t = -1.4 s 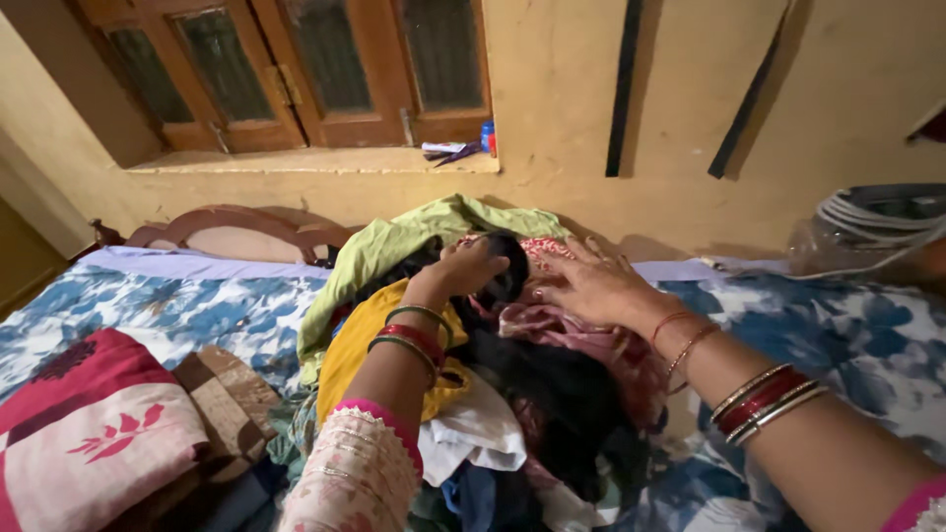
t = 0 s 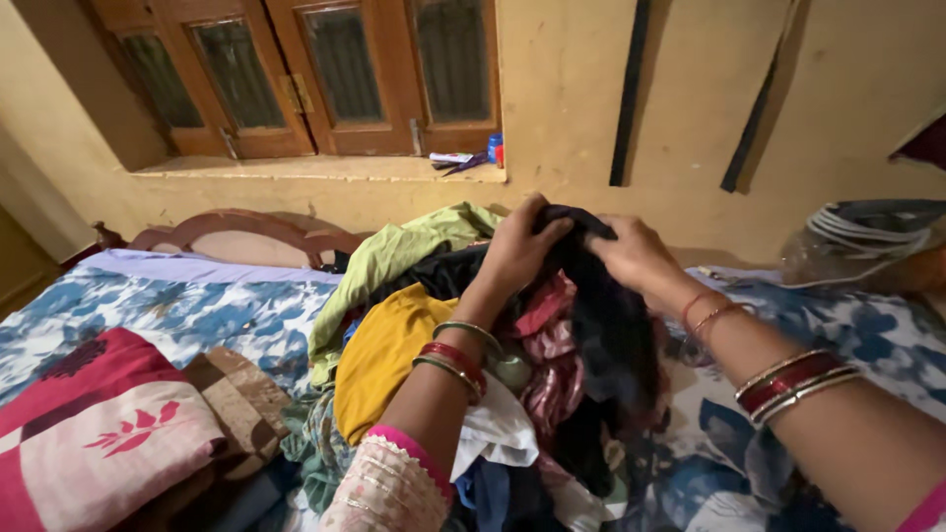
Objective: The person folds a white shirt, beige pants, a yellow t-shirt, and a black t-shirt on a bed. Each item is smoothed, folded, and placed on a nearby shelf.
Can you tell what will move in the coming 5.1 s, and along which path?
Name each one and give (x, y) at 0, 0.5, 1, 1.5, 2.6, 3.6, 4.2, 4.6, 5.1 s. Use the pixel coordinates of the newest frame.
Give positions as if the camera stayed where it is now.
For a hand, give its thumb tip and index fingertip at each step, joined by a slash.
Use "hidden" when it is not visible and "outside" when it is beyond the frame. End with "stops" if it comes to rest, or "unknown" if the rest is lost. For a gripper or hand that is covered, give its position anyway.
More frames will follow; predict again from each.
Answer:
dark navy pants: (606, 318) (610, 213) (641, 196) (661, 231) (869, 207) outside (880, 351) (945, 321) outside
left hand: (571, 222)/(548, 216) (563, 263)/(544, 219) (512, 157)/(504, 143) (675, 130)/(645, 130) (759, 66)/(720, 57) outside/(843, 151) (784, 243)/(785, 229) outside outside
right hand: (585, 240)/(585, 220) (628, 146)/(608, 132) (668, 155)/(688, 110) (673, 182)/(677, 143) outside outside outside/(942, 234) outside outside

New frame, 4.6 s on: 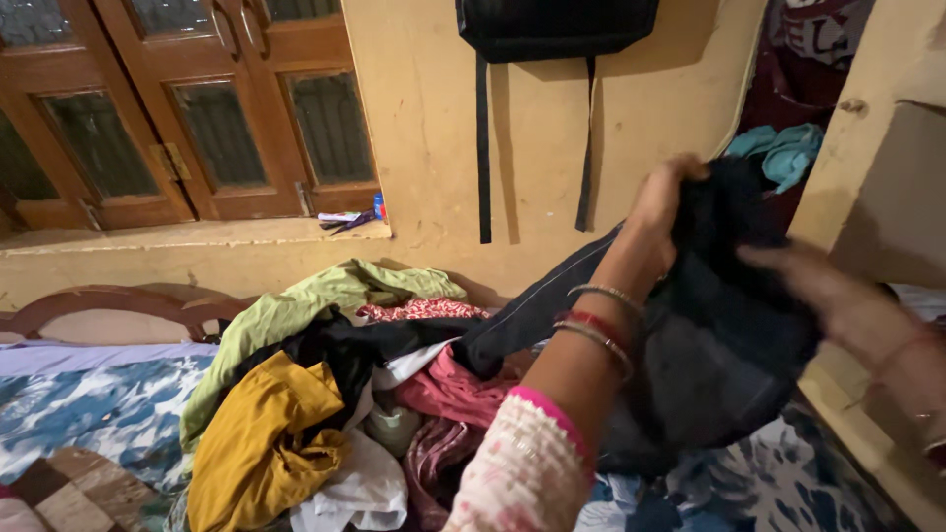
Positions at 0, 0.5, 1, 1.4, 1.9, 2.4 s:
dark navy pants: (709, 325) (800, 317) (792, 318) (692, 359) (690, 343) (708, 355)
left hand: (703, 167)/(712, 178) (751, 221)/(722, 194) (635, 366)/(630, 333) (617, 228)/(596, 203) (612, 328)/(606, 302) (568, 267)/(539, 255)
right hand: (749, 254)/(736, 263) (877, 199)/(848, 199) (859, 201)/(850, 196) (675, 262)/(690, 213) (713, 239)/(715, 234) (692, 241)/(698, 236)

